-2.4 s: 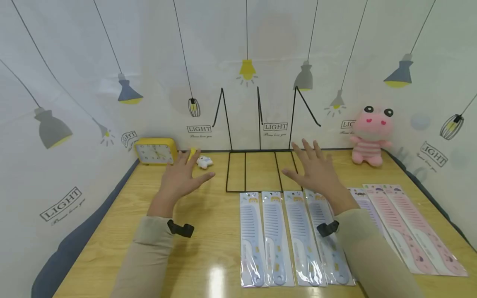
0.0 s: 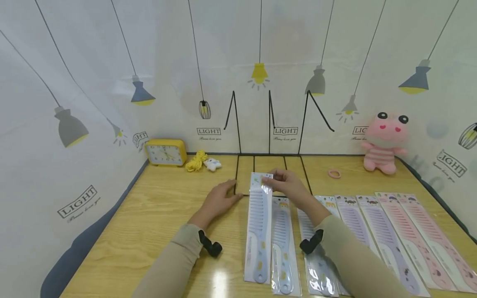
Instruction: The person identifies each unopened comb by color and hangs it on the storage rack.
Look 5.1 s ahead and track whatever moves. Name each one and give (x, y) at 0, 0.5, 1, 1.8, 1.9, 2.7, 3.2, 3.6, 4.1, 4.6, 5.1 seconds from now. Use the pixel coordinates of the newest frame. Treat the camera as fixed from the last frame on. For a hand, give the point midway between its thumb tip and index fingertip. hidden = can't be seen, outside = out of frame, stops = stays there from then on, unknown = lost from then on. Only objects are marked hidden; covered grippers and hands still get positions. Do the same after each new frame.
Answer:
packaged blue comb: (259, 226) (259, 229) (258, 203) (259, 175) (252, 173) (240, 157) (236, 150) (233, 138) stops
right hand: (263, 179) (264, 178) (267, 159) (245, 149) (243, 147) (232, 127) (232, 120) (234, 111) (236, 113) (241, 122) (249, 138)

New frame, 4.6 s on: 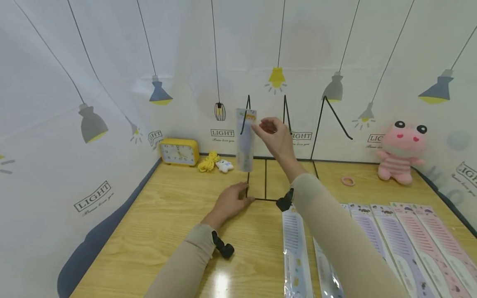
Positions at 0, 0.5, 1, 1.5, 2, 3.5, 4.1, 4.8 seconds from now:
packaged blue comb: (295, 252) (295, 252) (295, 252) (295, 252) (295, 252) (293, 255) (292, 249) (294, 241)
right hand: (257, 125) (265, 141) (276, 156) (290, 182) (293, 199) (289, 210) (291, 204) (296, 196)

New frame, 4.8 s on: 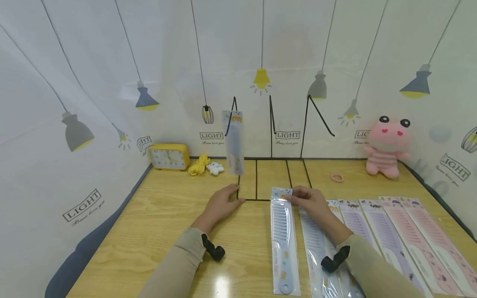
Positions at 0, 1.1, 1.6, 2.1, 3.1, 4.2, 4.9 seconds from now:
packaged blue comb: (284, 239) (288, 237) (286, 233) (284, 217) (268, 174) (248, 164) (246, 163)
right hand: (285, 194) (287, 189) (287, 184) (291, 172) (268, 147) (236, 137) (234, 135)

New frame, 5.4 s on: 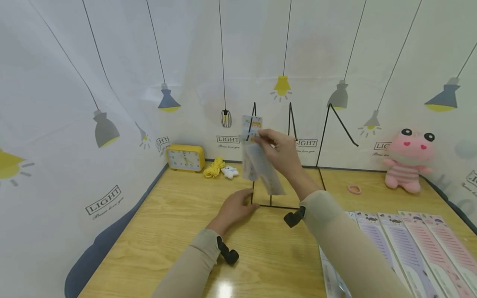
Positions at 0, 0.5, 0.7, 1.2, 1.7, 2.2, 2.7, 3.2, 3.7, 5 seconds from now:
packaged blue comb: (264, 166) (256, 160) (256, 157) (251, 150) stops
right hand: (254, 138) (255, 133) (256, 131) (256, 126) (258, 128) (261, 130) (269, 143) (275, 149) (278, 153) (305, 162)

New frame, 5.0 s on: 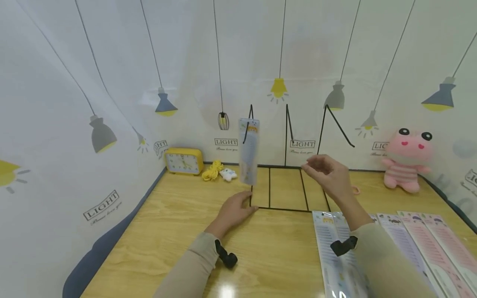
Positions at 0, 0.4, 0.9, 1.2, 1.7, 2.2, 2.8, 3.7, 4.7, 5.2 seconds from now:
packaged blue comb: (329, 259) (329, 259) (329, 259) (329, 259) (329, 259) (344, 263) (340, 264) (347, 255) (346, 246) hidden
right hand: (302, 164) (314, 172) (323, 202) (324, 208) (322, 213) (322, 215) (324, 218) (327, 204) (332, 193) (326, 180)

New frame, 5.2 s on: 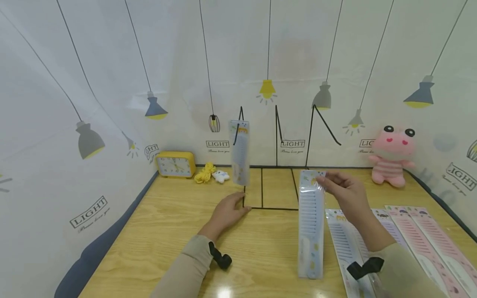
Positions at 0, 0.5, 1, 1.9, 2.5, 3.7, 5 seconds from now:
packaged blue comb: (312, 223) (297, 205) (292, 202) (261, 183) (253, 175) (250, 175) (241, 156)
right hand: (316, 178) (305, 169) (295, 166) (249, 153) (242, 145) (240, 143) (243, 130)

